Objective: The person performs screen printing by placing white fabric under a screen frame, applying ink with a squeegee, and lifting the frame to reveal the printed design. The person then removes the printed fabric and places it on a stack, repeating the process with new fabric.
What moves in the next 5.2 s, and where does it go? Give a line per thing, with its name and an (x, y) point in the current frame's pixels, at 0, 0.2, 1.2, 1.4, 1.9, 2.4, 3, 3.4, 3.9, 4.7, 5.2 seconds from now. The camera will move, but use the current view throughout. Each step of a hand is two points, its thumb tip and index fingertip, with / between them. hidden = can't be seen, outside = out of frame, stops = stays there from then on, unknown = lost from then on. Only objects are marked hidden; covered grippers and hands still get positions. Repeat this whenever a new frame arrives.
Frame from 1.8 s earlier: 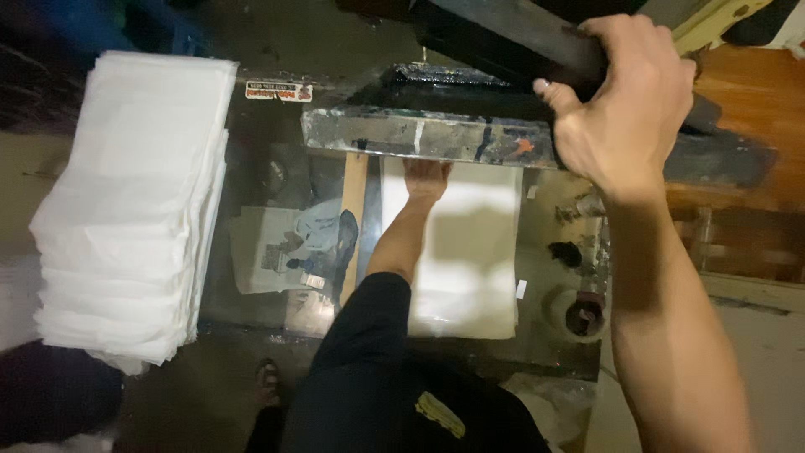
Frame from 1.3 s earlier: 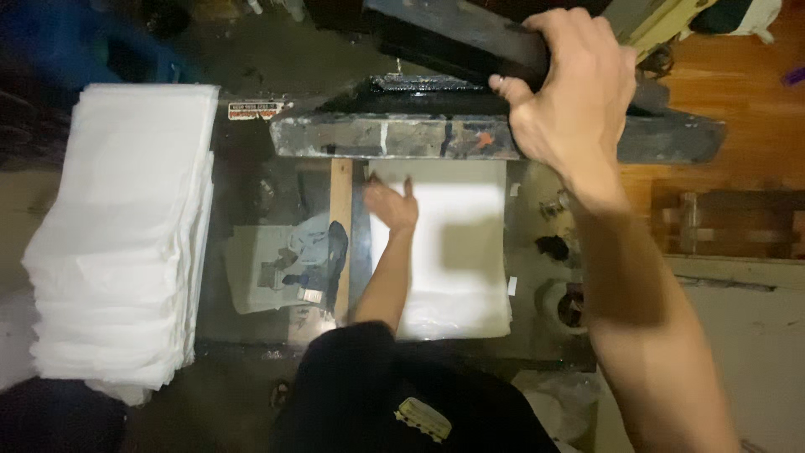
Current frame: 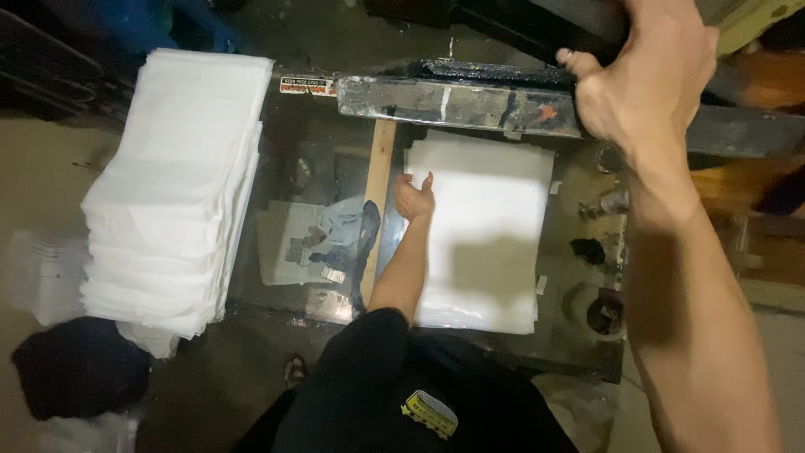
ink-stained screen printing frame: (553, 107) (554, 108) (561, 103) (560, 102) (559, 103) (563, 106) (548, 93) (555, 101) (555, 97) (547, 94) (544, 90)
black squeegee: (597, 31) (598, 33) (603, 31) (603, 30) (601, 31) (600, 31) (588, 25) (591, 29) (594, 26) (578, 23) (576, 19)
left hand: (431, 174)/(410, 179) (437, 177)/(424, 179) (443, 181)/(436, 165) (445, 181)/(441, 166) (426, 163)/(414, 175) (462, 162)/(403, 154) (525, 164)/(471, 128) (509, 148)/(493, 133) (445, 165)/(435, 154) (223, 160)/(207, 164) (182, 165)/(163, 179)
right hand: (564, 60)/(605, 3) (563, 59)/(605, 7) (571, 60)/(612, 4) (571, 56)/outside (569, 55)/(614, 13) (568, 55)/(615, 8) (552, 52)/outside (560, 66)/(603, 17) (562, 60)/outside (557, 64)/(596, 12) (555, 60)/(593, 8)

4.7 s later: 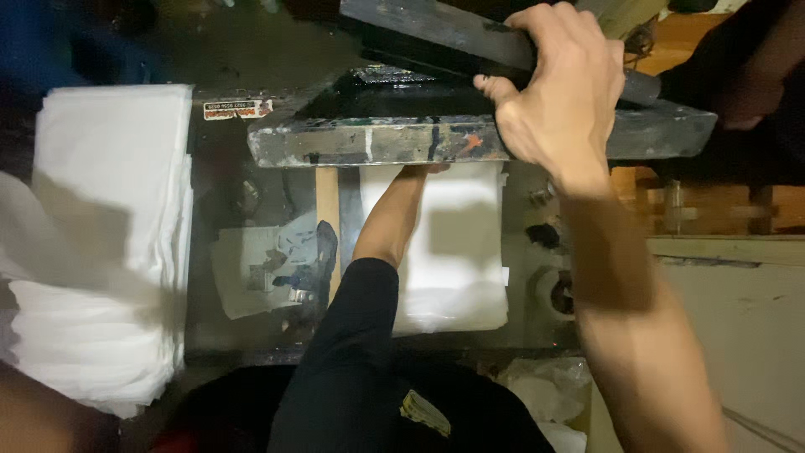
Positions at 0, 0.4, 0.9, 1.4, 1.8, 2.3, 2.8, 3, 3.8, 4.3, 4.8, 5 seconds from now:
ink-stained screen printing frame: (478, 122) (474, 118) (482, 119) (485, 133) (481, 128) (482, 129) (474, 137) (470, 136) (469, 134) (472, 132) (477, 127) (480, 131)
black squeegee: (497, 50) (494, 46) (506, 45) (523, 91) (520, 86) (515, 78) (502, 74) (498, 68) (493, 66) (499, 62) stops
left hand: (152, 211)/(134, 217) (105, 222)/(84, 241) (336, 219)/(315, 202) (437, 293)/(408, 251) (510, 338)/(532, 316) (515, 342)/(526, 310) (504, 207)/(483, 191) (507, 201)/(482, 184) (490, 185)/(482, 188) (494, 179)/(485, 185) (508, 199)/(483, 197) (431, 187)/(400, 184)
right hand: (483, 91)/(512, 39) (480, 86)/(508, 35) (484, 85)/(517, 31) (527, 99)/(539, 107) (541, 106)/(560, 101) (483, 79)/(517, 68) (475, 93)/(521, 50) (476, 98)/(502, 49) (475, 94)/(502, 44) (477, 96)/(501, 41) (481, 90)/(510, 33) (484, 87)/(513, 36)

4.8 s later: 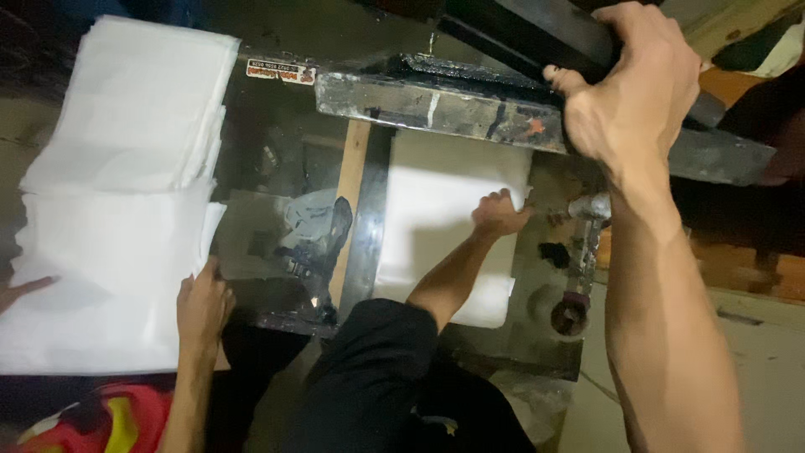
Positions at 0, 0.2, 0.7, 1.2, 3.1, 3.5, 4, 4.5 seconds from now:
ink-stained screen printing frame: (535, 113) (537, 118) (542, 119) (544, 119) (535, 138) (509, 181) (454, 192) (461, 187)
black squeegee: (572, 48) (572, 51) (580, 53) (580, 55) hidden (549, 124) (477, 155) (477, 124)
left hand: (534, 204)/(508, 198) (458, 179)/(430, 170) (433, 178)/(397, 172) (426, 171)/(398, 168) (443, 324)/(456, 296) (435, 319)/(427, 284) (383, 296)/(371, 273) (370, 263)/(364, 261)
right hand: (547, 77)/(591, 24) (550, 75)/(594, 27) (552, 81)/(599, 32) (552, 80)/(598, 32) (548, 110)/(561, 107) (546, 166)/(574, 137) (475, 169)/(476, 146) (465, 159)/(468, 128)

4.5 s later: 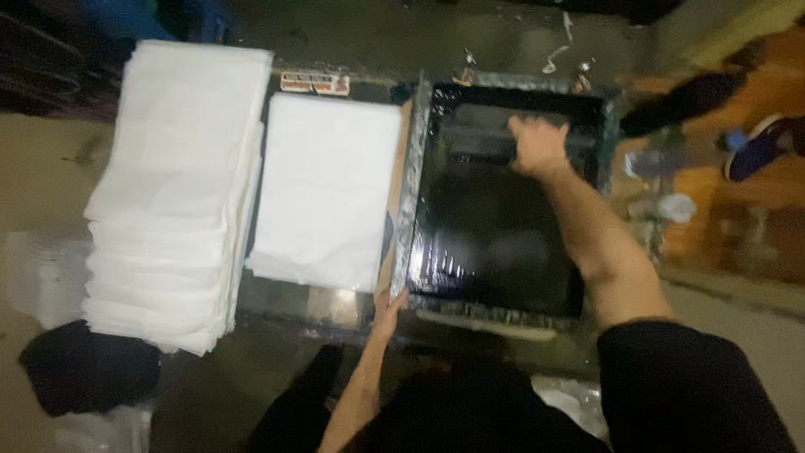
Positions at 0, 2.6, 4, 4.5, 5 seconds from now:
ink-stained screen printing frame: (506, 201) (570, 166) (497, 200) (590, 195) (529, 198)
black squeegee: (522, 132) hidden (504, 260) (644, 139) (545, 234)
translucent white printed sheet: hidden (263, 305) outside stops
translucent white printed sheet: hidden (500, 289) hidden (498, 266) (327, 234)
left hand: (412, 286)/(405, 279) (165, 268)/(123, 240) (417, 309)/(394, 301) (443, 293)/(434, 289) (255, 253)/(238, 231)
right hand: (509, 171)/(512, 136) (621, 115)/(663, 102) (498, 282)/(501, 255) (626, 186)/(670, 131) unknown

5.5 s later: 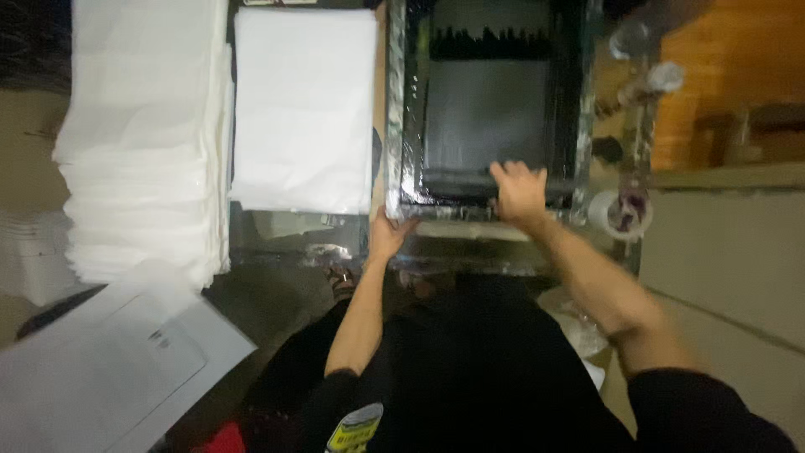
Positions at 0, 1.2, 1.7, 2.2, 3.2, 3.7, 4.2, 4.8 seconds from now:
ink-stained screen printing frame: (491, 101) hidden outside (489, 107) (539, 72) hidden hidden (487, 93)
black squeegee: (501, 184) hidden hidden (505, 175) (577, 57) hidden hidden (501, 158)
translucent white printed sheet: hidden (490, 143) (300, 168) (216, 327) (216, 327) (216, 327) hidden hidden
translucent white printed sheet: hidden hidden (488, 152) (488, 152) (488, 152) (507, 122) (363, 126) (289, 143)
left hand: (425, 218)/(395, 209) (445, 203)/(439, 203) (209, 184)/(187, 164) (423, 226)/(397, 216) (418, 163)/(406, 147) (447, 199)/(424, 181) (281, 172)/(263, 176) (427, 220)/(398, 198)

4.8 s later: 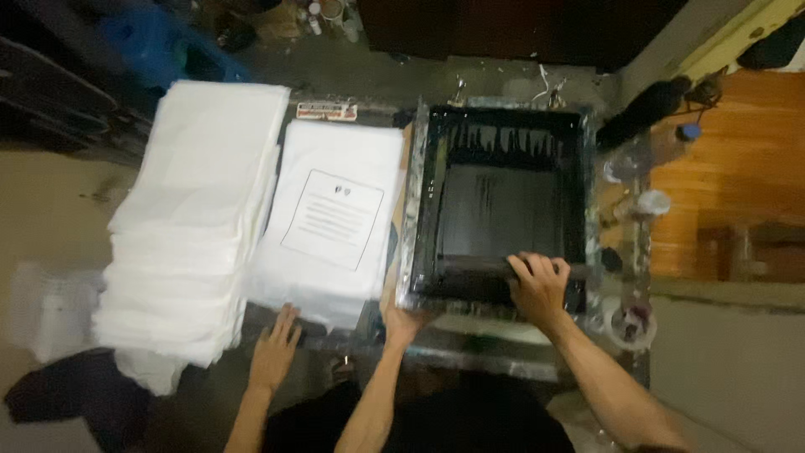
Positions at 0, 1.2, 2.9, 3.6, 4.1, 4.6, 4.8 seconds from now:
ink-stained screen printing frame: (501, 211) (486, 207) (621, 54) (500, 220) (494, 194) (511, 212) (531, 192)
black squeegee: (513, 268) (501, 282) hidden (515, 269) (504, 148) (527, 262) (552, 190)
translucent white printed sheet: hidden hidden (440, 242) (264, 255) stops
left hand: (443, 319)/(416, 294) (428, 311)/(398, 301) (381, 266)/(381, 258) (430, 317)/(413, 311) (426, 309)/(402, 301) (417, 306)/(402, 291) (420, 255)/(411, 243)
right hand: (509, 277)/(510, 259) (501, 296)/(496, 275) outside (504, 289)/(508, 252) (498, 155)/(499, 146) (522, 279)/(529, 250) (559, 222)/(573, 188)

